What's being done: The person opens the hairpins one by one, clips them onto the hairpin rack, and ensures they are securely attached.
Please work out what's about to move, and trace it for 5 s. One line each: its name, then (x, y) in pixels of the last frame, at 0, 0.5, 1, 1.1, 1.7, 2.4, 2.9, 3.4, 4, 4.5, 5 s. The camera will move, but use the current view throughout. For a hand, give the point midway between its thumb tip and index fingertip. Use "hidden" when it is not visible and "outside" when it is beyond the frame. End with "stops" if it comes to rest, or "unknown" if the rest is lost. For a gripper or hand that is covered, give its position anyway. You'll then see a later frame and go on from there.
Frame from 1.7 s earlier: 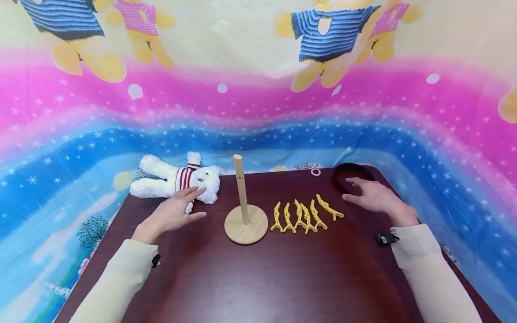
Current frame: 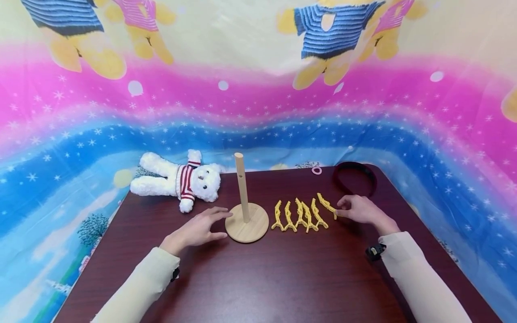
yellow hair clip: (330, 207) (330, 207) (330, 207) (330, 207) (329, 207) (330, 203) (324, 198) (312, 198) (297, 203) (282, 207) (269, 210)
left hand: (231, 226) (237, 235) stops
right hand: (340, 210) (338, 213) (337, 216) (338, 217) (340, 218) (341, 210) (337, 204) (325, 203) (310, 207) (297, 213) (286, 217)

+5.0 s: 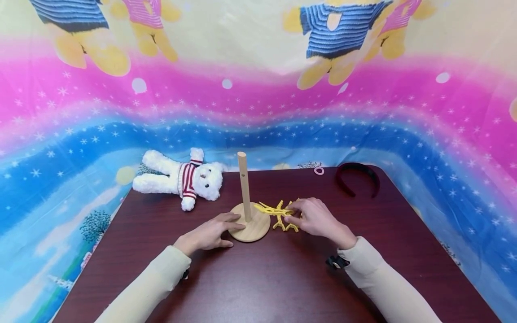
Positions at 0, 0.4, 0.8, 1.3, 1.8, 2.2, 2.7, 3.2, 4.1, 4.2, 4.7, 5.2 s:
yellow hair clip: (271, 210) (264, 214) (258, 214) (251, 211) stops
right hand: (288, 217) (281, 219) (273, 218) (266, 215) (263, 216) (263, 216) (263, 216) (269, 214) (299, 211) (302, 211) (316, 214) (321, 216)

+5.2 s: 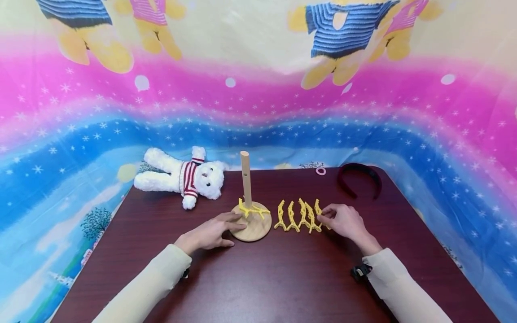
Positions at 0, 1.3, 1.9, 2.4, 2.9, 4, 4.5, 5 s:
yellow hair clip: (319, 214) (320, 213) (321, 211) (321, 206) (312, 204) (281, 209) (269, 207) (258, 205)
right hand: (323, 217) (328, 227) (333, 225) (331, 215) (323, 209) (294, 216) (285, 215) (273, 210)

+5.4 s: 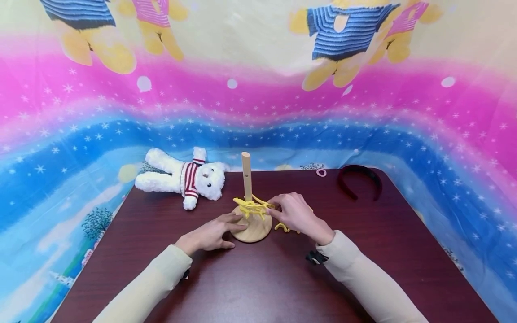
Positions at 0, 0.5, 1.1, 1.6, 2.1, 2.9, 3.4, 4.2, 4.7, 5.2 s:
right hand: (268, 209) (264, 208) (265, 208) (266, 208) (266, 209) (266, 213) (264, 208) (266, 208) (278, 206) (294, 206)

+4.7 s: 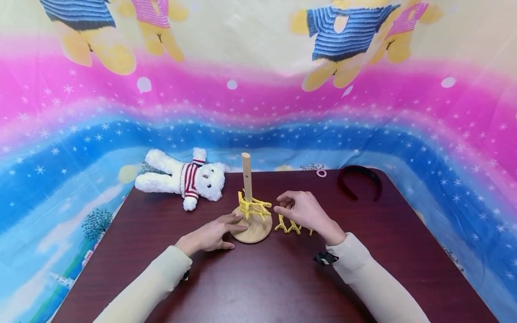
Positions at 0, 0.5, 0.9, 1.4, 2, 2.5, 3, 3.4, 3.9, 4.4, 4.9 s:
yellow hair clip: (311, 231) (311, 231) (311, 231) (311, 231) (312, 219) (314, 218) (316, 217) (316, 214) (315, 207) (309, 200) (299, 198)
right hand: (278, 207) (295, 207) (307, 210) (317, 220) (316, 231) (319, 232) (323, 232) (324, 225) (326, 215) (319, 208) (308, 207)

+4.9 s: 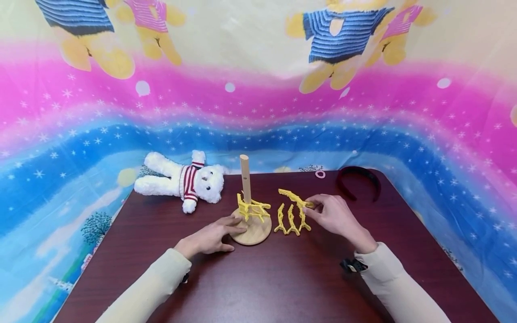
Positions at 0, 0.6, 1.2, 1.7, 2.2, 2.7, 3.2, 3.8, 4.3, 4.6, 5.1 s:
yellow hair clip: (296, 198) (280, 197) (263, 197) (253, 196) (249, 195) stops
right hand: (306, 208) (292, 208) (275, 206) (266, 204) (262, 202) (263, 203) (263, 204) (273, 203) (288, 205) (296, 209) (308, 219)

